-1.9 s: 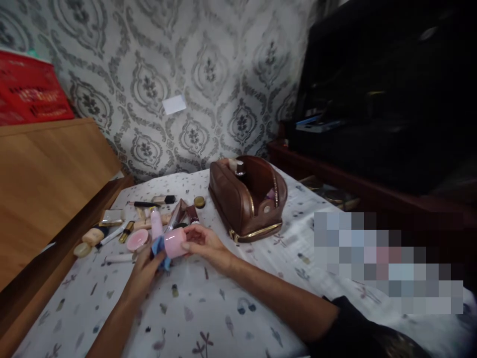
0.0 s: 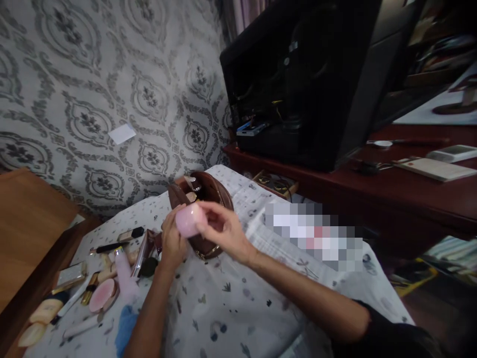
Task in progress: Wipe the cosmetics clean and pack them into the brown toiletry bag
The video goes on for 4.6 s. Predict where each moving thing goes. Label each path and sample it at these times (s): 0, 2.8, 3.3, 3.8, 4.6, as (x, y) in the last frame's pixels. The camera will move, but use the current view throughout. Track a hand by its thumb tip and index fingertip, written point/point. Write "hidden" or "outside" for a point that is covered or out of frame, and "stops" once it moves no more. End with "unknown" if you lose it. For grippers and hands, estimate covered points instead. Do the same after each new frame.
pink round jar: (190, 220) hidden hidden (204, 212) hidden

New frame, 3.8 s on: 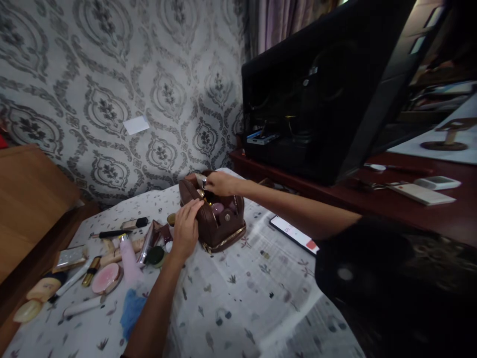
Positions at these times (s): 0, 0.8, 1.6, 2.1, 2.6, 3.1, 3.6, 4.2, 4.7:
black and gold square compact: (72, 257) (72, 257) (72, 257) (72, 257) (72, 257) (72, 257) (72, 257) (100, 242) (97, 243)
left hand: (192, 219)/(203, 203) (192, 218)/(202, 202) (191, 218)/(202, 202) (192, 220)/(202, 201) (161, 247)/(158, 231) (158, 253)/(161, 239) (68, 257)/(59, 255) (104, 242)/(98, 241) (101, 243)/(94, 243)
right hand: (205, 188)/(208, 191) (207, 209)/(208, 205) (205, 195)/(207, 196) (201, 197)/(216, 211) (173, 266)/(183, 273) (167, 264)/(175, 270) (168, 267)/(175, 274) stops

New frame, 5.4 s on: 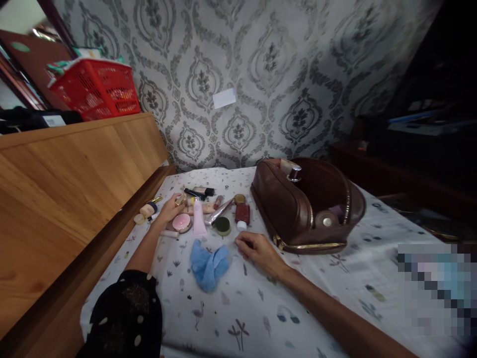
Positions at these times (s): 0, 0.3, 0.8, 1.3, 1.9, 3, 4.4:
blue cleaning cloth: (209, 265) (209, 265) (209, 265) (212, 265) (243, 233) (220, 246) (226, 247)
black and gold square compact: (180, 201) (185, 205) (222, 231) (229, 244) (237, 246) (239, 248) (242, 235)
left hand: (183, 205)/(183, 196) (187, 210)/(186, 196) (227, 229)/(229, 217) (204, 261)/(207, 249) (229, 241)/(238, 229) (219, 250)/(224, 245) (225, 252)/(227, 246)
right hand: (235, 241)/(240, 251) (235, 242)/(238, 251) (235, 242)/(232, 226) (232, 249)/(240, 246) (235, 251)/(243, 249) (239, 241)/(235, 233) (245, 231)/(248, 225)

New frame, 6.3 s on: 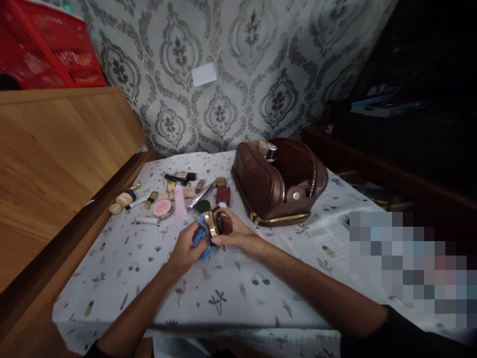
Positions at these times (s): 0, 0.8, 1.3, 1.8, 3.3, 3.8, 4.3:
blue cleaning cloth: (201, 237) (201, 227) (204, 228) (195, 223) stops
black and gold square compact: (215, 226) (222, 230) (247, 217) (305, 142) hidden hidden hidden
left hand: (208, 236)/(210, 231) (202, 222)/(198, 211) (202, 219)/(204, 217) (306, 190)/(298, 185) (284, 196)/(293, 192) stops
right hand: (212, 241)/(213, 216) (217, 246)/(213, 224) (256, 223)/(239, 198) (312, 140)/(316, 123) (271, 172)/(277, 166) (273, 174)/(277, 168) unknown

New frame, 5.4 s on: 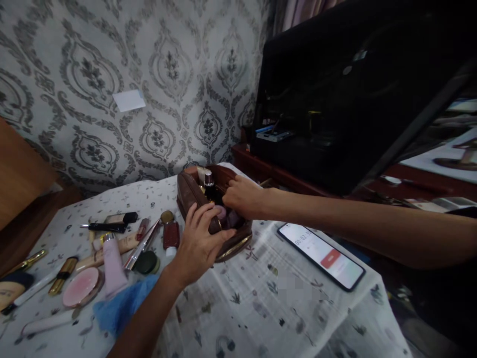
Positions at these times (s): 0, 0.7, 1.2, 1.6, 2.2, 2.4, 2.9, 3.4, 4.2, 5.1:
black cosmetic tube: (105, 228) (105, 228) (105, 228) (105, 228) (105, 228) (105, 228) (105, 228) (105, 228) (105, 227) (85, 236)
left hand: (220, 234)/(234, 232) (220, 234)/(235, 232) (218, 235)/(236, 228) (180, 256)/(190, 238) (145, 269)/(149, 256) (137, 272)/(146, 259) (132, 239)/(137, 237) (142, 228)/(141, 227) (89, 232)/(93, 220) (73, 243)/(74, 240)
right hand: (233, 206)/(233, 208) (243, 213)/(230, 212) (224, 201)/(223, 203) (224, 252)/(234, 264) (164, 268)/(160, 263) (150, 275)/(148, 258) (157, 262)/(151, 258) (153, 270)/(149, 265) (146, 311)/(137, 301) (145, 305)/(142, 299)

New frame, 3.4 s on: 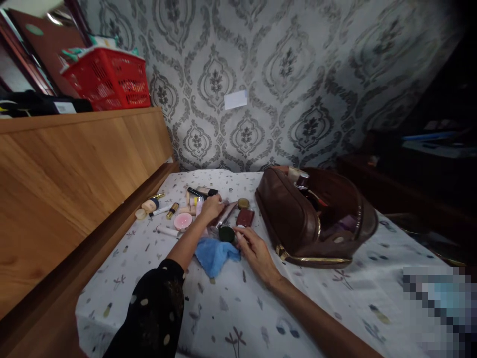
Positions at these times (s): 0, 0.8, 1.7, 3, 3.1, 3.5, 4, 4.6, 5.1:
blue cleaning cloth: (215, 255) (215, 255) (215, 255) (225, 257) (223, 259) (217, 245) (211, 219) (211, 225) (231, 240)
black cosmetic tube: (197, 193) (198, 193) (193, 192) (239, 216) (238, 218) (232, 219) (222, 239) (229, 229) (236, 243)
left hand: (223, 203)/(222, 203) (188, 192)/(191, 185) (187, 193)/(185, 192) (224, 254)/(229, 234) (223, 255)/(225, 231) (216, 241)/(216, 240) (212, 209)/(208, 204) (217, 221)/(214, 226) (235, 242)/(227, 242)
right hand: (237, 233)/(230, 230) (221, 259)/(216, 249) (223, 254)/(220, 249) (244, 231)/(244, 230) (243, 232)/(244, 230) (241, 235)/(240, 233) (230, 247)/(229, 243) (246, 227)/(246, 228) (235, 239)/(235, 240)

